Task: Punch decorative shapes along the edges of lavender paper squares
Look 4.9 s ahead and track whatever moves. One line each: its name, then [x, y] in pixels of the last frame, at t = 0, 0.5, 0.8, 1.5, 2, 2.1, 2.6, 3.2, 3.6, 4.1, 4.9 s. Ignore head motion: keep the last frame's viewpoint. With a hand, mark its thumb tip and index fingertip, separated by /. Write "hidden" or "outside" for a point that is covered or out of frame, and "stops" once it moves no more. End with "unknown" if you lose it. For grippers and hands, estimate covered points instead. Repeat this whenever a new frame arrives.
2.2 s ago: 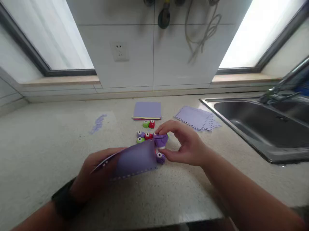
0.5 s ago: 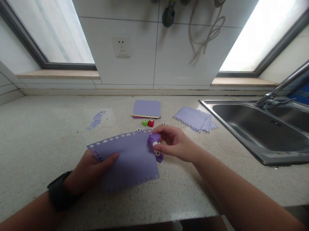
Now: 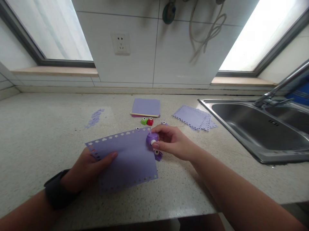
right hand: [151, 146]/[148, 137] [154, 140]/[150, 139] [155, 140]/[150, 138] [154, 141]/[150, 140] [154, 140]/[151, 141] [154, 140]/[151, 140] [154, 140]/[151, 141] [150, 142]/[149, 142] [151, 142]/[149, 141] [152, 139]/[151, 138] [152, 137]/[150, 138]

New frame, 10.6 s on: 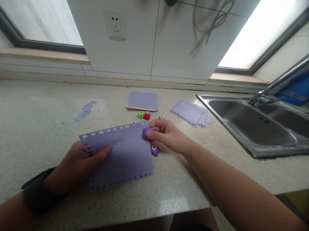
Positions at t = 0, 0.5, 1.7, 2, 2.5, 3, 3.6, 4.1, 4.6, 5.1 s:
lavender paper square with punched edges: [119, 155] [120, 154] [120, 154] [120, 154] [120, 153] [120, 147] [117, 141] [116, 141] [101, 126] [104, 127]
purple craft punch: [148, 133] [148, 136] [149, 137] [149, 137] [151, 133] [160, 120] [162, 135] [163, 138] stops
left hand: [113, 147]/[114, 145] [113, 148]/[113, 146] [112, 148]/[113, 148] [112, 148]/[114, 147] [113, 145]/[114, 147] [112, 139]/[115, 136] [108, 135]/[111, 131] [109, 135]/[111, 131] [97, 128]/[99, 118] [100, 128]/[102, 117]
right hand: [144, 134]/[147, 137] [144, 139]/[148, 137] [145, 142]/[148, 138] [144, 142]/[149, 138] [149, 133]/[148, 134] [158, 118]/[156, 119] [160, 136]/[163, 140] [159, 139]/[165, 141] [161, 131]/[164, 133] [155, 157]/[156, 149]

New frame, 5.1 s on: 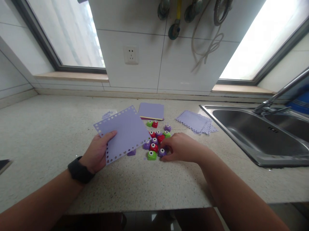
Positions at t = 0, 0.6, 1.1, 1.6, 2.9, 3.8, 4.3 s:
lavender paper square with punched edges: [122, 133] [121, 132] [118, 129] [118, 129] [119, 130] [131, 143] [135, 151]
purple craft punch: [154, 141] [154, 141] [154, 141] [154, 141] [151, 140] [166, 122] [166, 124]
left hand: [119, 134]/[120, 125] [117, 133]/[119, 125] [115, 132]/[117, 125] [115, 133]/[117, 125] [115, 132]/[117, 125] [126, 138]/[125, 134] [132, 145]/[132, 144]
right hand: [163, 160]/[164, 153] [163, 155]/[162, 149] [173, 126]/[170, 119] [167, 131]/[164, 124] [155, 140]/[152, 137] [167, 117]/[170, 122] [166, 130]/[170, 121]

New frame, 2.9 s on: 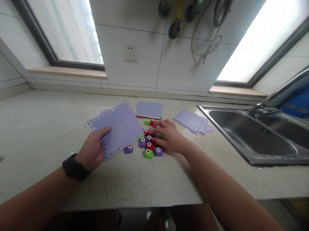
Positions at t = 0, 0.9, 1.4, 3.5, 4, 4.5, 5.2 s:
lavender paper square with punched edges: [116, 128] [128, 141] [132, 149] hidden hidden [128, 151] [131, 149]
purple craft punch: [149, 139] [164, 120] [164, 123] [167, 137] [163, 137] [160, 138] [156, 136]
left hand: [113, 129]/[115, 122] [123, 135]/[122, 132] [129, 143]/[129, 142] unknown
right hand: [152, 139]/[149, 135] [165, 116]/[167, 120] [163, 128]/[167, 119] [160, 153]/[168, 132] [158, 152]/[162, 131] [156, 151]/[157, 132] [153, 142]/[151, 135]

